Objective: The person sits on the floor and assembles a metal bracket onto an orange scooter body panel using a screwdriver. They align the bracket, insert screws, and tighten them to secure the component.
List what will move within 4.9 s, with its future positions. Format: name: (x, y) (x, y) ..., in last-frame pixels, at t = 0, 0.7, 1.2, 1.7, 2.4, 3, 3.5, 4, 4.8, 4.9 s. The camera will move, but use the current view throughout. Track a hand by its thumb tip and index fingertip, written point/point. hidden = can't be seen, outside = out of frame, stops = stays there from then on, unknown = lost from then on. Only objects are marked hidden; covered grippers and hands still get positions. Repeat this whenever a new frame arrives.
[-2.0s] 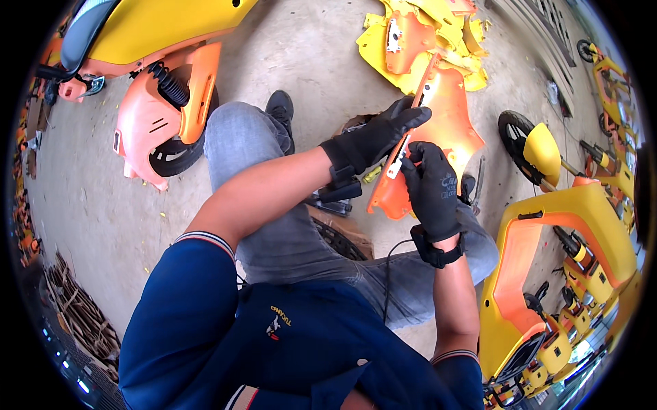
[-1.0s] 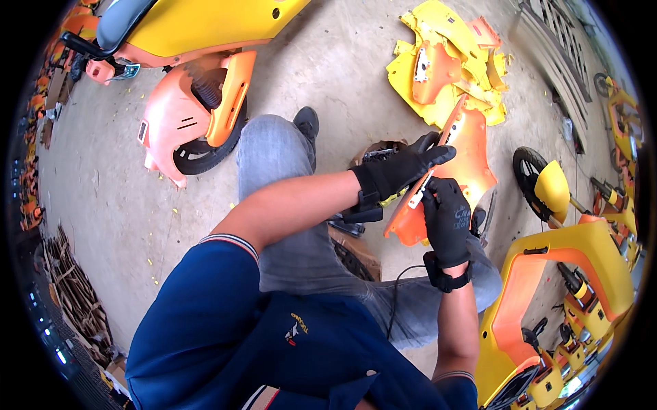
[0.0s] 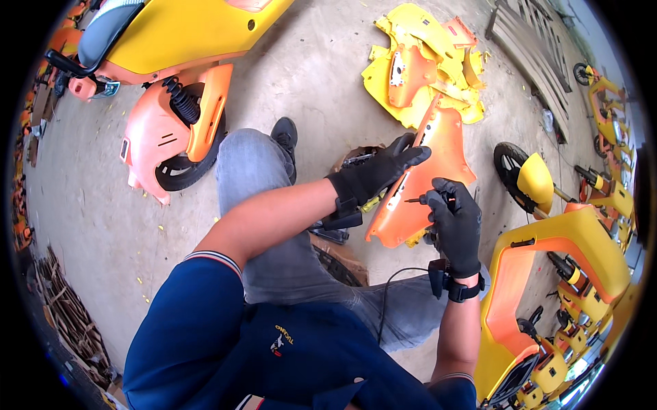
short black screwdriver: (429, 200) (423, 192) (421, 190) stops
right hand: (434, 200)/(435, 187) (431, 198)/(428, 189) (426, 198)/(424, 188) (423, 197)/(423, 183) (422, 200)/(419, 185) (425, 201)/(422, 184) (426, 202)/(421, 186) (424, 203)/(422, 188) (420, 200)/(424, 191) (421, 199)/(422, 190)

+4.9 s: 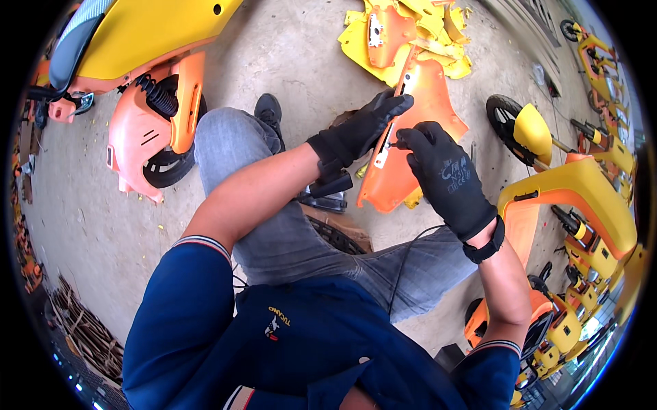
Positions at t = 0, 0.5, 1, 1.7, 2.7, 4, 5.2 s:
orange scooter body panel: (415, 121) (415, 121) (412, 121) (412, 120) (414, 117) (404, 122) (386, 115)
short black screwdriver: (404, 145) (404, 144) (404, 143) (401, 141) (404, 142) (397, 142) (438, 153)
small silver metal bracket: (382, 157) (382, 156) (381, 155) (382, 152) (381, 153) (373, 152) (374, 141)
left hand: (406, 98)/(412, 96) (405, 97)/(410, 95) (404, 98)/(409, 94) (404, 94)/(408, 96) (404, 96)/(410, 96) (399, 98)/(401, 99) (399, 91)/(375, 84)
right hand: (410, 153)/(410, 143) (410, 152)/(410, 141) (409, 151)/(410, 138) (413, 153)/(406, 135) (408, 153)/(407, 136) (411, 152)/(404, 140) (432, 154)/(433, 145)

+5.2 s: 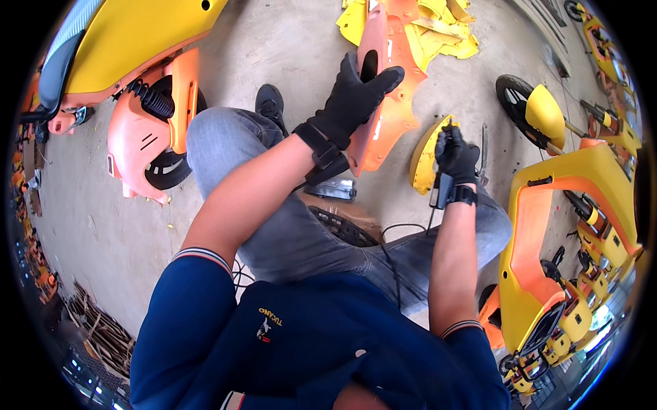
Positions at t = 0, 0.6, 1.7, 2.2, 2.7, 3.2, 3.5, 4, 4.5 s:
orange scooter body panel: (387, 100) (379, 88) (377, 83) (383, 80) (392, 80) (403, 91) (411, 93) (416, 89) (419, 92)
small silver metal bracket: (377, 129) (368, 138) hidden (372, 131) (370, 124) (377, 134) (381, 138) stops
left hand: (399, 74)/(374, 67) (387, 86)/(360, 83) (389, 108)/(348, 82) (387, 88)/(362, 75) (380, 54)/(376, 60) (396, 65)/(389, 60) (407, 79)/(395, 58) (411, 88)/(393, 58) (410, 84)/(398, 59)
right hand: (439, 138)/(439, 128) (411, 139)/(407, 137) (393, 103)/(397, 105) (404, 120)/(407, 123) (454, 115)/(453, 111) (390, 154)/(391, 142) (381, 155)/(387, 142) stops

